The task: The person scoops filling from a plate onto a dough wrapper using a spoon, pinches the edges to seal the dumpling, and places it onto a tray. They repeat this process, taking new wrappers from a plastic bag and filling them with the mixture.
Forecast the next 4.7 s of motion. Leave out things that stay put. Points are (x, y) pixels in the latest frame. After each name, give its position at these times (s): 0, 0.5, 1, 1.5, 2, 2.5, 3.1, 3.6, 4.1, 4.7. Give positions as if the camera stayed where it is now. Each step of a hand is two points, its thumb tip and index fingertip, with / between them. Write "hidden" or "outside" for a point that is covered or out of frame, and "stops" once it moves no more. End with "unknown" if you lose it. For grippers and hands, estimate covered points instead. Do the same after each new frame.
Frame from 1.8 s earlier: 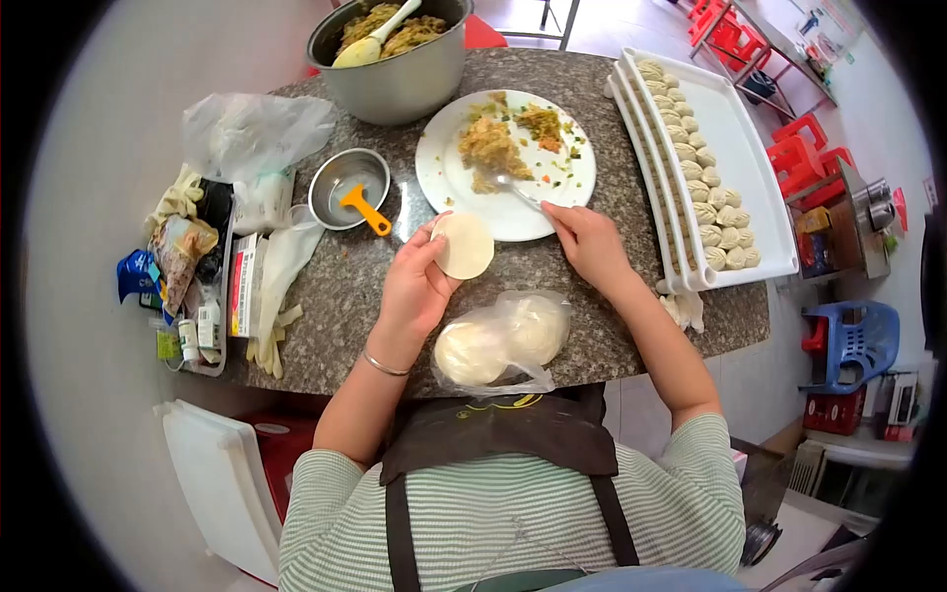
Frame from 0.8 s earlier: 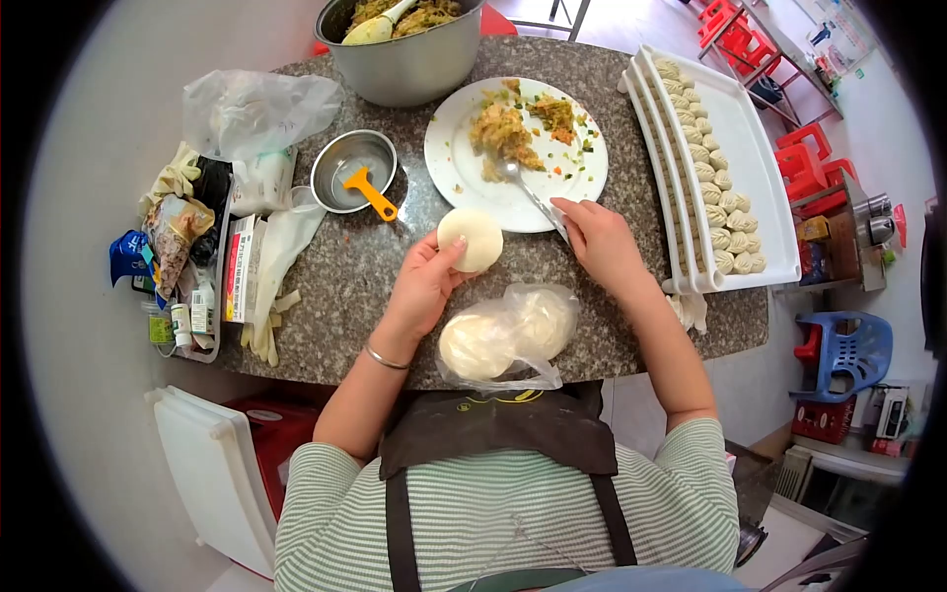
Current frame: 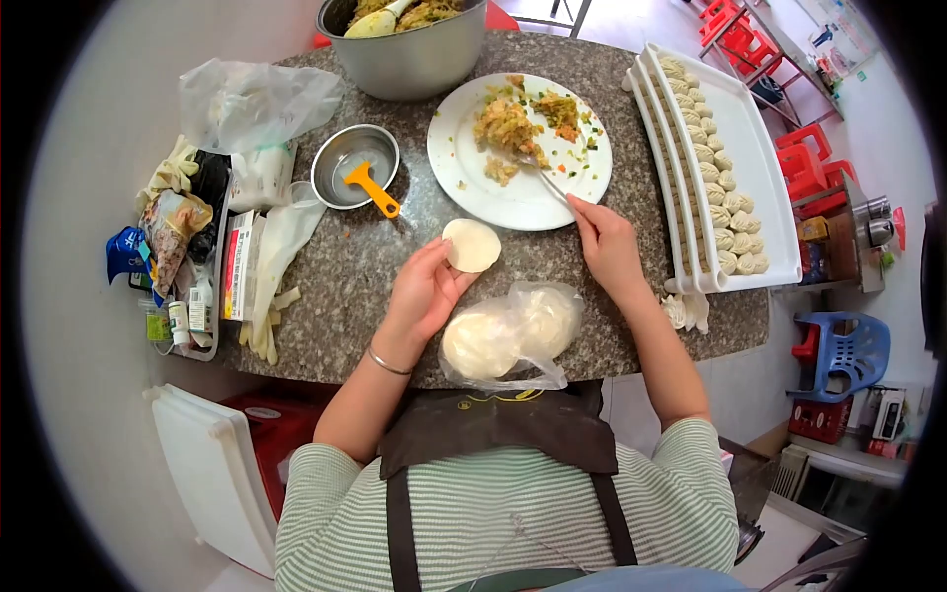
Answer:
round dough wrapper (dumpling): (471, 246) (470, 227) (463, 216) (461, 219) (463, 220) (462, 219) (463, 224) (499, 176) (519, 189) (519, 196)
metal spoon: (550, 184) (541, 195) (528, 218) (511, 238) (517, 216) (507, 222) (523, 242) (568, 196) stops
left hand: (447, 241)/(467, 231) (445, 218)/(469, 209) (434, 208)/(460, 203) (432, 200)/(463, 197) (431, 206)/(459, 202) (429, 206)/(460, 202) (428, 212)/(456, 200) (499, 188)/(497, 158) (508, 206)/(511, 179) (508, 207)/(514, 190)
right hand: (580, 214)/(571, 196) (575, 226)/(567, 209) (565, 248)/(551, 226) (548, 269)/(533, 247) (557, 241)/(545, 228) (545, 247)/(532, 227) (563, 276)/(547, 256) (595, 227)/(592, 209) (541, 191)/(537, 185) (541, 192)/(539, 188)

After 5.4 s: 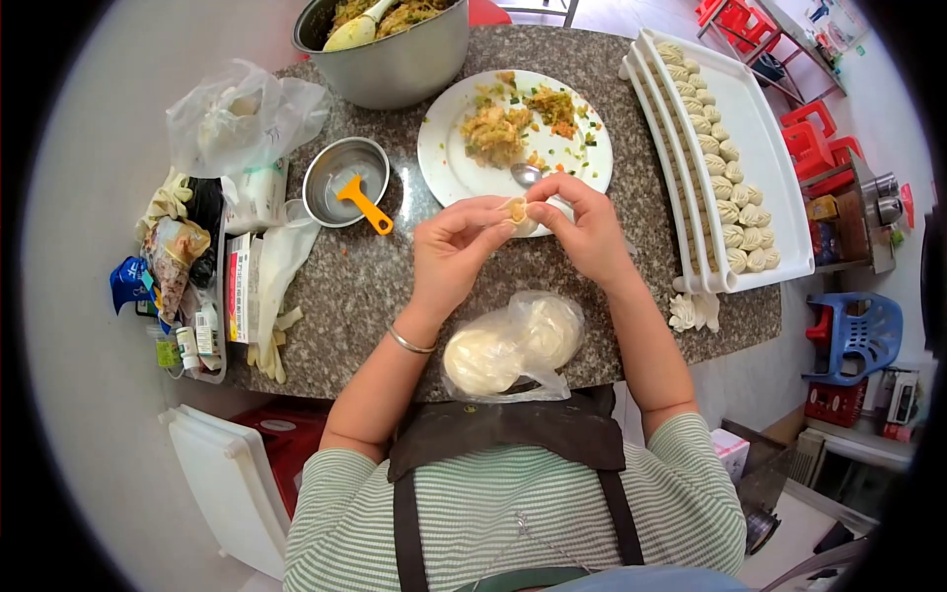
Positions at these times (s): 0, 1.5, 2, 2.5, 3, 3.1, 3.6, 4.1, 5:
round dough wrapper (dumpling): (519, 215) (517, 221) (520, 225) (527, 231) (526, 230) (525, 233) (517, 228) (511, 231) (536, 248)
left hand: (508, 228)/(509, 215) (502, 222)/(501, 202) (507, 228)/(507, 212) (512, 231)/(515, 219) (506, 229)/(510, 219) (508, 231)/(512, 221) (500, 220)/(506, 214) (502, 222)/(509, 210) (511, 229)/(534, 214)
right hand: (530, 209)/(532, 206) (528, 212)/(532, 208) (524, 215)/(529, 213) (529, 218)/(533, 213) (527, 217)/(534, 215) (525, 219)/(531, 216) (521, 214)/(526, 213) (520, 212)/(525, 210) (529, 272)/(526, 227)

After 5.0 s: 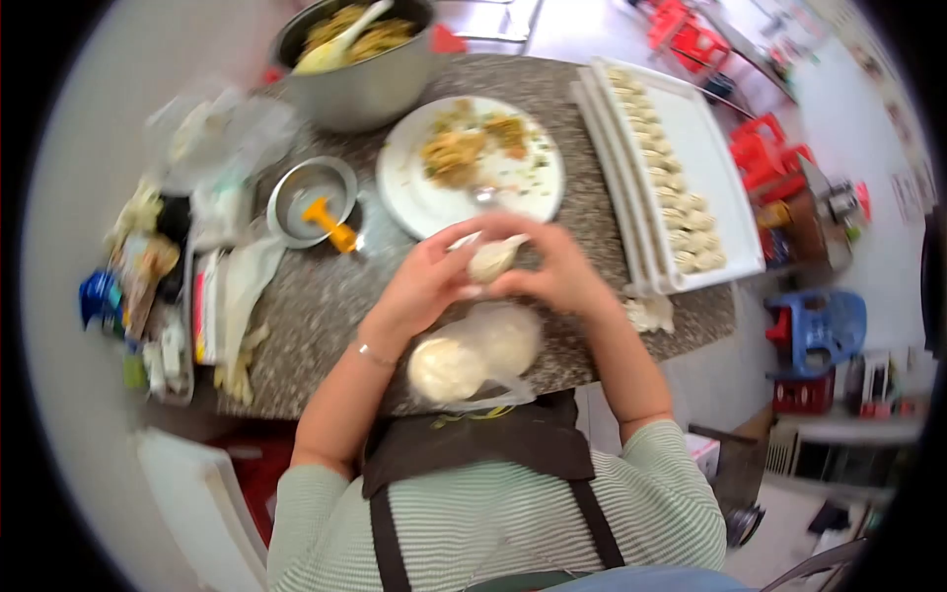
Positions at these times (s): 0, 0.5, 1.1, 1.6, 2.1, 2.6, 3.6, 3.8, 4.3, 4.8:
round dough wrapper (dumpling): (494, 258) (696, 181) hidden hidden hidden hidden hidden hidden hidden hidden
clear plastic bag of wrappers: (473, 355) (473, 355) (481, 354) (454, 355) (484, 340) (457, 369) (480, 357) stops
stack of round dough wrappers: hidden hidden hidden (455, 365) (443, 380) (515, 390) (470, 239) (462, 235) (463, 241) (471, 259)
left hand: (471, 241)/(492, 228) (469, 239)/(488, 222) (468, 388)/(480, 375) (430, 391)/(422, 343) (459, 389)/(430, 334) (361, 403)/(391, 299) (473, 258)/(463, 220) (464, 252)/(452, 217) (469, 252)/(453, 218) (473, 269)/(460, 234)
right hand: (489, 279)/(485, 238) (696, 186)/(689, 173) (620, 238)/(608, 227) (460, 366)/(466, 341) (448, 400)/(455, 355) (535, 416)/(530, 359) (493, 224)/(492, 190) (479, 236)/(467, 208) (479, 243)/(470, 212) (480, 250)/(470, 224)

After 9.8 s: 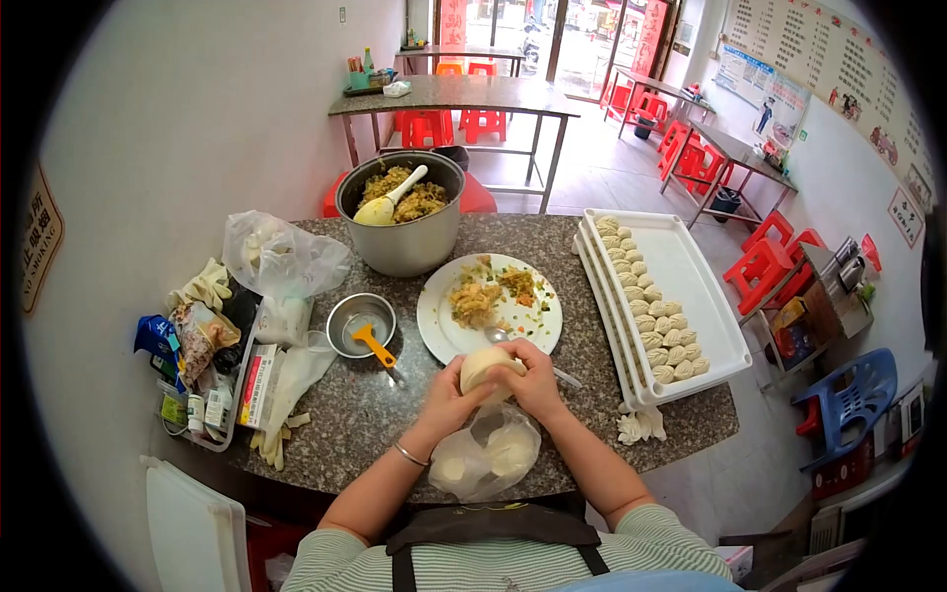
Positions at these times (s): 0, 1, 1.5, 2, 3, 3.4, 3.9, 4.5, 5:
stack of round dough wrappers: (490, 374) (492, 374) (483, 374) (486, 370) (377, 400) (332, 396) (335, 373) (364, 419) (351, 393)
orange-handled pastry brush: (373, 343) (373, 343) (373, 343) (373, 343) (370, 347) (374, 334) (377, 407) (378, 368) (383, 314)
left hand: (493, 385)/(487, 361) (493, 389)/(490, 366) (484, 383)/(482, 364) (486, 380)/(485, 361) (361, 399)/(369, 387) (307, 397)/(324, 386) (310, 378)/(325, 363) (338, 415)/(357, 402) (335, 388)/(347, 378)
right hand: (486, 373)/(493, 352) (489, 372)/(495, 355) (490, 365)/(492, 351) (493, 364)/(490, 353) (393, 365)/(372, 334) (383, 347)/(370, 339) (409, 427)/(385, 416) (409, 354)/(395, 353) (401, 330)/(390, 318)

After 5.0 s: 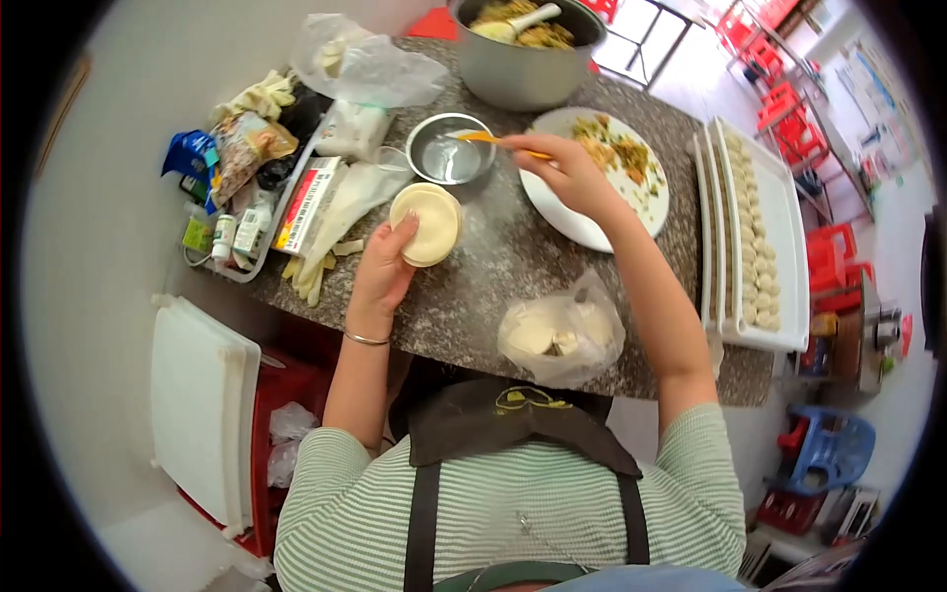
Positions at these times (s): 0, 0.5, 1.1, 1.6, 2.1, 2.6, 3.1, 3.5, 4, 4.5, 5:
metal spoon: (632, 239) (632, 239) (632, 239) (632, 239) (623, 232) (624, 224) (591, 252) (604, 249) (585, 261) (596, 253) (623, 221)
clear plastic bag of wrappers: (561, 333) (558, 362) (564, 350) stops
stack of round dough wrappers: (426, 223) (518, 301) (581, 337) stops
orange-handled pastry brush: (488, 139) (465, 169) stops
round dough wrapper: hidden hidden hidden (583, 327) (554, 270) (525, 250) (558, 240) (561, 238) (555, 233) (548, 221) (563, 205)
left hand: (413, 213)/(428, 205) (528, 281)/(526, 260) (572, 332)/(577, 305) (570, 329)/(571, 309) (548, 255)/(550, 242) (515, 236)/(526, 224) (529, 222)/(552, 224) (539, 220)/(559, 221) (533, 207)/(557, 213) (532, 196)/(550, 200) (570, 219)/(566, 189)
right hand: (518, 159)/(504, 142) (594, 344)/(584, 315) (615, 330)/(614, 311) (602, 328)/(605, 320) (639, 253)/(637, 233) (644, 243)/(638, 230) (618, 276)/(611, 262) (628, 280)/(622, 264) (619, 292)/(610, 267) (624, 280)/(619, 259) (640, 240)/(640, 226)

